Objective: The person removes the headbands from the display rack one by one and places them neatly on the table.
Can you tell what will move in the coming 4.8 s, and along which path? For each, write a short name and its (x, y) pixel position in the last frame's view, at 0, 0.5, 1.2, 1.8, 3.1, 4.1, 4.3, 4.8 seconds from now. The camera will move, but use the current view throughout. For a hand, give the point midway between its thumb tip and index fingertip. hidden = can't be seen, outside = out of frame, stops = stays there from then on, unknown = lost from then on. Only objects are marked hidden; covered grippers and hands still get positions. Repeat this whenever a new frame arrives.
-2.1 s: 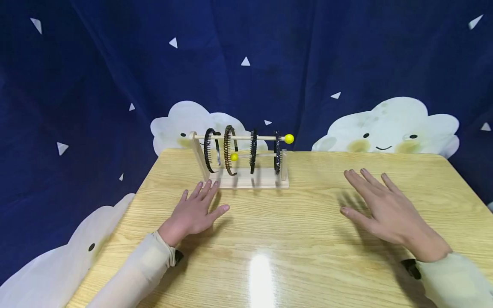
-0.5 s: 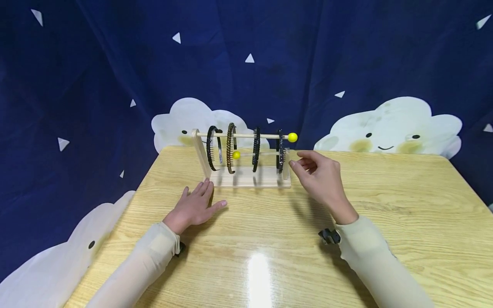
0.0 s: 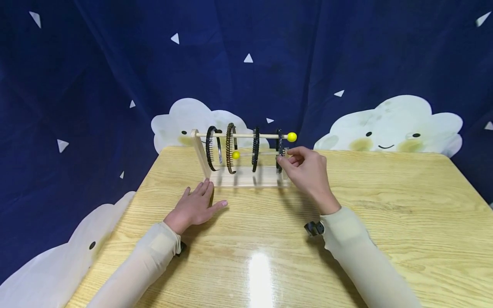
thin black toothed headband: (280, 151) (280, 150) (280, 144) (284, 136) (290, 120) (302, 111) (307, 112) (316, 128)
right hand: (283, 156) (282, 157) (286, 152) (291, 142) (302, 125) (318, 120) (325, 122) (339, 135)

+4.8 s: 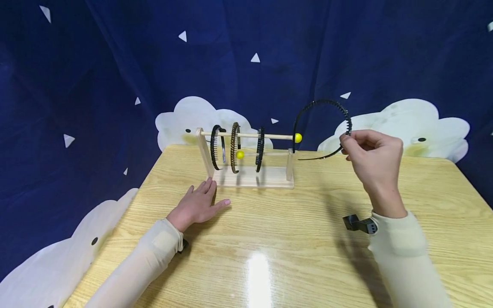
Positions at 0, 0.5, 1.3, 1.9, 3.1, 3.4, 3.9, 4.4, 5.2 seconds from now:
thin black toothed headband: (322, 130) (319, 152) (309, 179) (303, 194) (295, 209) (294, 210) stops
right hand: (345, 137) (346, 152) (332, 173) (324, 184) (315, 199) (313, 200) (312, 200) stops

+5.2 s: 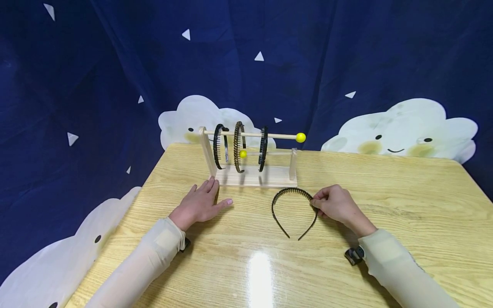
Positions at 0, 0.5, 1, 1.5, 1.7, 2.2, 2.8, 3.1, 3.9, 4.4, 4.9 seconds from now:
right hand: (313, 203) (313, 203) (316, 199) (315, 186) (310, 180) (298, 167) (285, 151) (279, 144) (270, 135) stops

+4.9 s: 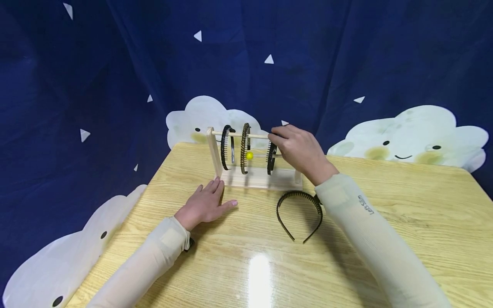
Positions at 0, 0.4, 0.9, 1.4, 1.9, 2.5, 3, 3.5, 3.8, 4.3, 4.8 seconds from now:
wide black toothed headband: (272, 151) (274, 146) (281, 138) (284, 132) (292, 122) (305, 111) (321, 115) (336, 130) (348, 141) (361, 162) (361, 185)
right hand: (275, 137) (279, 128) (286, 118) (291, 111) (303, 99) (323, 88) (346, 87) (365, 100) (378, 114) (384, 138) (374, 162)

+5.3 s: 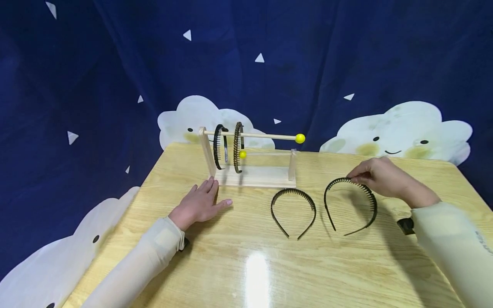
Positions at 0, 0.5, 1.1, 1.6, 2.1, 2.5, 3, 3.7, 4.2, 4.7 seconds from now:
wide black toothed headband: (350, 205) (348, 214) (347, 216) stops
right hand: (351, 180) (344, 189) (342, 192) (342, 195) (341, 196) (341, 188) (336, 172) (310, 162) (293, 155) (276, 151)

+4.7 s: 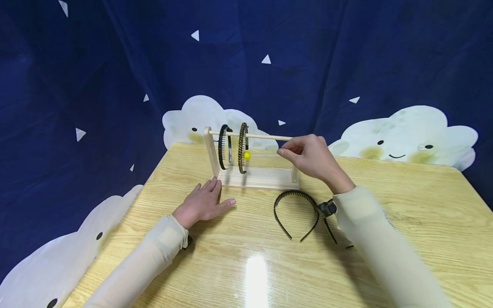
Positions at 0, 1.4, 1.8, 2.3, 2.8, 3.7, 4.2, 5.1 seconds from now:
brown toothed headband: (243, 148) (243, 148) (243, 148) (245, 148) (247, 146) (252, 136) (256, 131) (265, 121)
right hand: (281, 152) (245, 153) (239, 154) (242, 154) (246, 148) (258, 135) (263, 130) (280, 120)

